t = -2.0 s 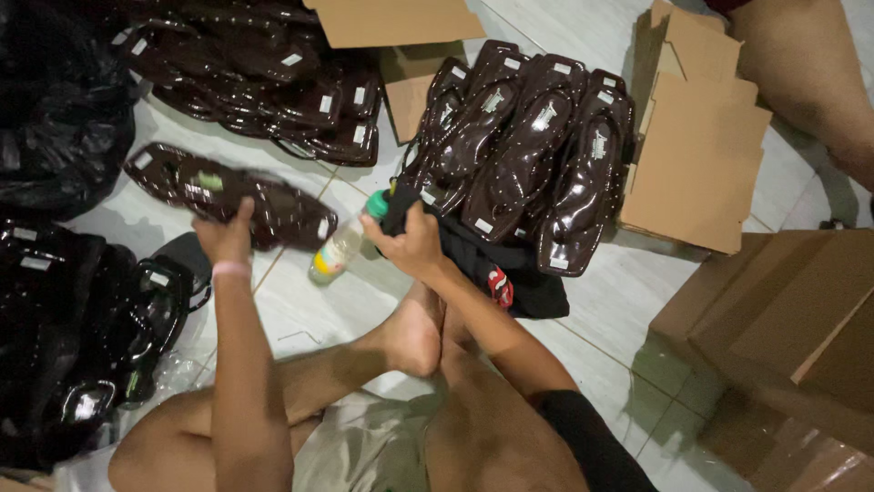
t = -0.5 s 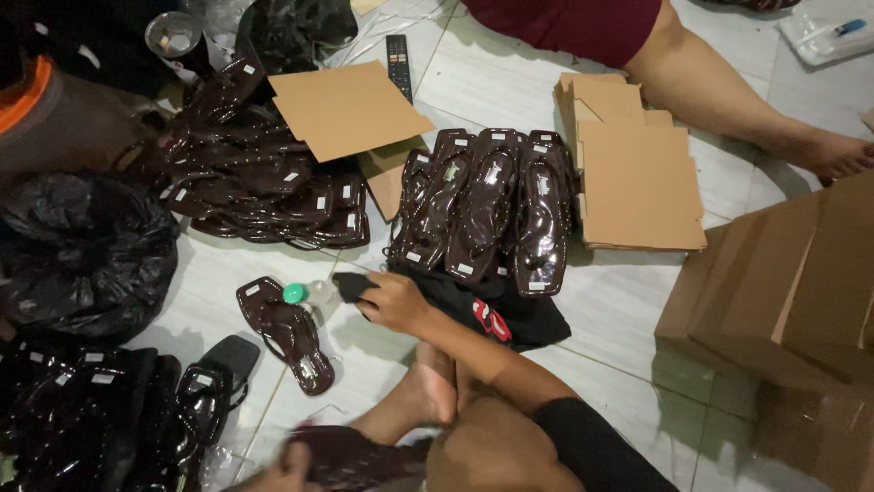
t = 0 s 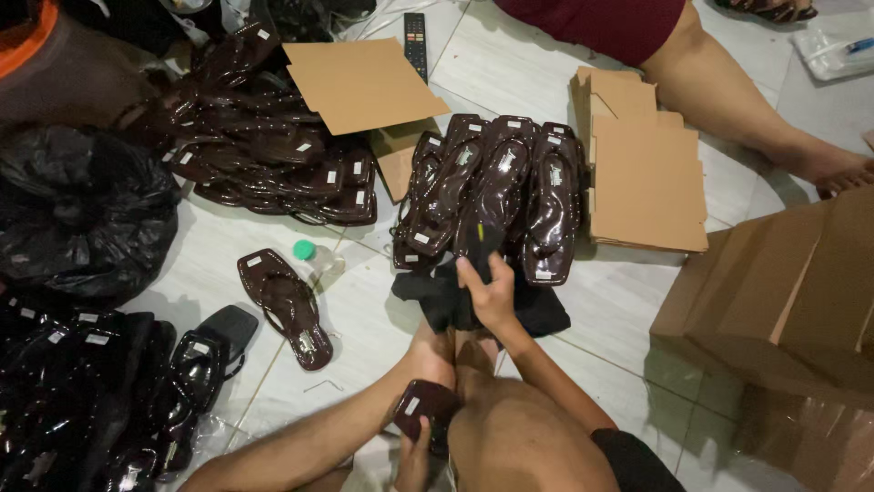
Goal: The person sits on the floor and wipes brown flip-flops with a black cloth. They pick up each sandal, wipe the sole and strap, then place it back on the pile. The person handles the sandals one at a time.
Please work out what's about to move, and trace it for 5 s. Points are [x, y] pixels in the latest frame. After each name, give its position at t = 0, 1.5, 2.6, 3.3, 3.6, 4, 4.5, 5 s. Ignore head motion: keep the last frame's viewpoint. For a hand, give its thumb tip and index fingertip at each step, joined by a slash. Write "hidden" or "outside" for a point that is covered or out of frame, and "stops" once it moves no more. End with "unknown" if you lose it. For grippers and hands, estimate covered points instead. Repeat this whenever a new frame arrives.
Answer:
black cloth: [478, 294] [500, 299] [504, 317] [455, 306] [442, 309] [427, 303] [422, 313] [423, 304]
brown flip-flop: [423, 417] [430, 281] [421, 282] [329, 414] stops
brown flip-flop: [285, 309] [285, 309] [285, 309] [276, 298] [258, 328] [322, 288] [335, 281] [342, 283]
left hand: [455, 282]/[490, 289] [405, 283]/[443, 269] [395, 288]/[457, 278] [337, 329]/[286, 337] [330, 342]/[299, 347] [399, 343]/[360, 326] [408, 343]/[363, 316] [406, 353]/[369, 320]
right hand: [462, 261]/[465, 267] [477, 319]/[497, 320] [495, 366]/[499, 350] [444, 342]/[452, 339] [398, 359]/[403, 344] [387, 351]/[388, 333] [404, 349]/[406, 335] [405, 335]/[406, 323]

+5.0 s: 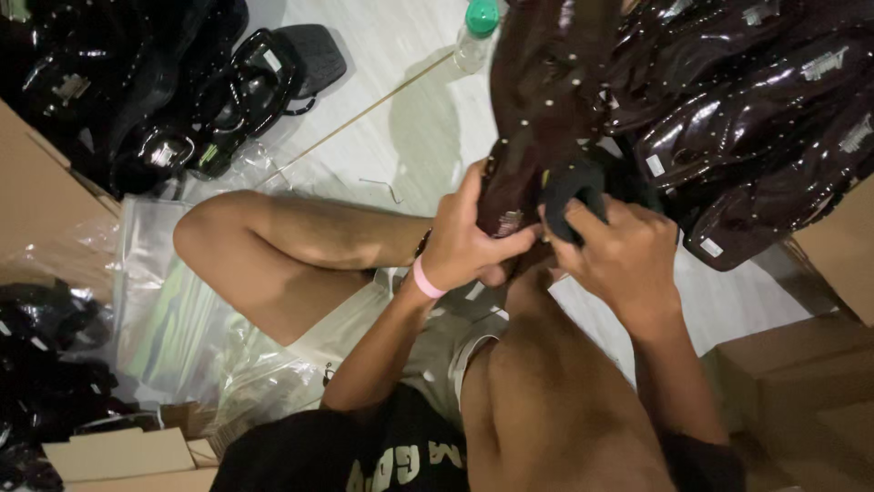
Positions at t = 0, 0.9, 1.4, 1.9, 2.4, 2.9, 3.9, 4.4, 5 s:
black cloth: [601, 191] [598, 195] [605, 203] [618, 224] [589, 246] [607, 257] [585, 211] [592, 193] [557, 161]
clear bottle with green cap: [477, 37] [477, 37] [477, 37] [477, 37] [477, 37] [477, 37] [477, 37] [477, 37] [454, 19]
brown flip-flop: [422, 249] [422, 249] [490, 222] [492, 152] [514, 166] [589, 146] [652, 118] stops
brown flip-flop: [539, 102] [411, 168] [380, 238] [416, 149] [441, 140] [537, 79] [714, 23] stops
left hand: [535, 233]/[508, 160] [448, 245]/[421, 198] [432, 239]/[418, 226] [491, 180]/[475, 163] [526, 183]/[514, 166] [607, 171]/[584, 132] outside outside [404, 257]/[392, 199]
right hand: [547, 212]/[560, 200] [589, 195]/[611, 202] [516, 199]/[534, 171] [591, 202]/[587, 198] [600, 209]/[583, 186] [620, 223]/[601, 205] [612, 242]/[609, 245] [526, 202]/[539, 198] [440, 53]/[475, 21]

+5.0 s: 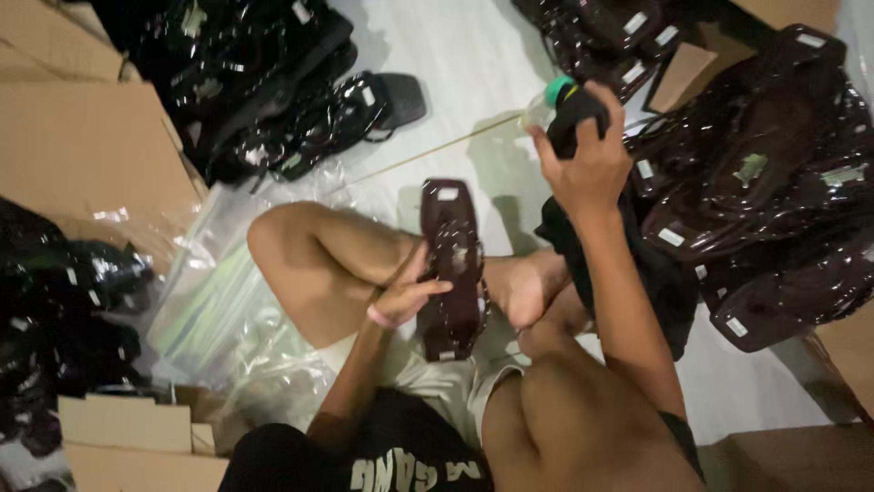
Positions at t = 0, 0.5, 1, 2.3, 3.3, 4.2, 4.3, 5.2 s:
black cloth: [615, 232] [609, 263] [628, 288] [597, 273] [612, 268] [621, 271] [615, 268] [580, 234]
clear bottle with green cap: [546, 105] [538, 128] [603, 191] [538, 122] [538, 122] [538, 122] [538, 122] [500, 145]
brown flip-flop: [451, 262] [412, 189] [451, 208] [507, 187] [538, 187] [553, 209] [549, 214] [439, 168]
brown flip-flop: [462, 307] [478, 255] [478, 255] [478, 255] [478, 255] [478, 255] [478, 255] [456, 296]
left hand: [451, 288]/[448, 236] [425, 230]/[401, 179] [409, 224]/[489, 215] [479, 224]/[512, 181] [490, 229]/[535, 191] [519, 259]/[536, 212] [520, 252]/[523, 212] [487, 285]/[483, 242]
right hand: [536, 127]/[572, 110] [536, 132]/[561, 147] [669, 163]/[654, 155] [532, 274]/[541, 264] [539, 284]/[549, 264] [545, 281]/[550, 256] [537, 278]/[541, 250] [515, 146]/[535, 139]

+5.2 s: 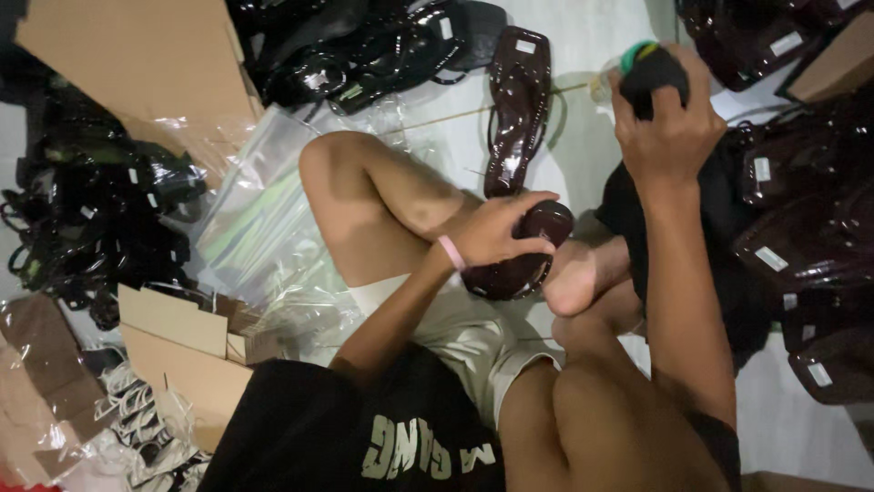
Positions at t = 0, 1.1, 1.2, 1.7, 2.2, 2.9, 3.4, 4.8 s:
black cloth: [676, 205] [678, 215] [684, 214] [679, 243] [696, 233] [701, 235] [705, 244] [678, 267]
clear bottle with green cap: [617, 77] [692, 71] [663, 73] [648, 69] [631, 66] stops
brown flip-flop: [516, 112] [516, 112] [516, 112] [516, 112] [516, 112] [516, 112] [516, 112] [525, 85]
brown flip-flop: [519, 253] [498, 156] [531, 153] [609, 133] [627, 146] [627, 146] [606, 156] [542, 207]
left hand: [549, 246]/[552, 196] [469, 191]/[476, 158] [500, 226]/[500, 148] [530, 214]/[552, 145] [559, 233]/[569, 157] [574, 252]/[573, 162] [558, 261]/[549, 173] [523, 136]/[505, 102]
right hand: [620, 86]/[650, 78] [711, 87]/[788, 78] [673, 83]/[712, 81] [602, 248]/[609, 236] [620, 239]/[621, 216] [620, 228]/[628, 205] [607, 224]/[619, 198] [588, 227]/[598, 213]

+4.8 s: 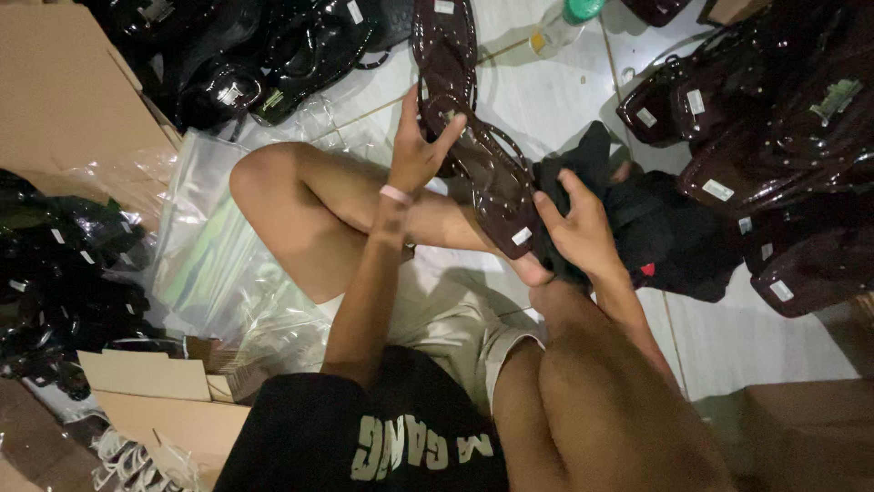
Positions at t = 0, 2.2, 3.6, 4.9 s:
black cloth: [635, 219] [666, 161] [606, 171] [620, 200]
clear bottle with green cap: [563, 25] [602, 2] [573, 37] outside
brown flip-flop: [444, 61] [862, 45] stops
brown flip-flop: [492, 184] [748, 144] stops
brown flip-flop: hidden hidden [297, 82] [514, 124]
left hand: [453, 116]/[427, 84] outside [248, 123]/[316, 78] [441, 154]/[516, 106]
right hand: [539, 198]/[547, 180] [563, 18]/[607, 5] [593, 30]/[632, 29] [534, 241]/[540, 218]

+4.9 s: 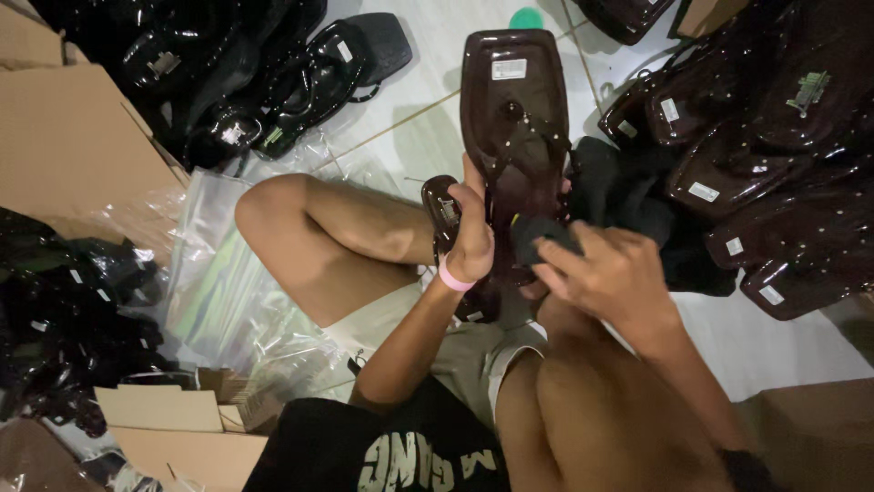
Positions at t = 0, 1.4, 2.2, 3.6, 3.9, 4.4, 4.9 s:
black cloth: [621, 219] [594, 222] [639, 226] [651, 225] [652, 229] [652, 210] [652, 210]
brown flip-flop: [516, 153] [500, 153] [500, 153] [500, 153] [500, 153] [500, 153] [481, 151]
brown flip-flop: [453, 243] [412, 308] [616, 140] [589, 158] [590, 165] [515, 257] [559, 220]
left hand: [449, 184]/[517, 137] [374, 336]/[382, 309] [556, 252]/[542, 164] [543, 251]/[529, 172] [541, 258]/[529, 182] [464, 232]/[466, 153] [488, 203]/[479, 176]
right hand: [542, 260]/[546, 239] [607, 258]/[619, 256] [586, 244]/[601, 239] [580, 265]/[593, 246] [576, 276]/[584, 258] [565, 282]/[558, 254] [605, 268]/[590, 251]

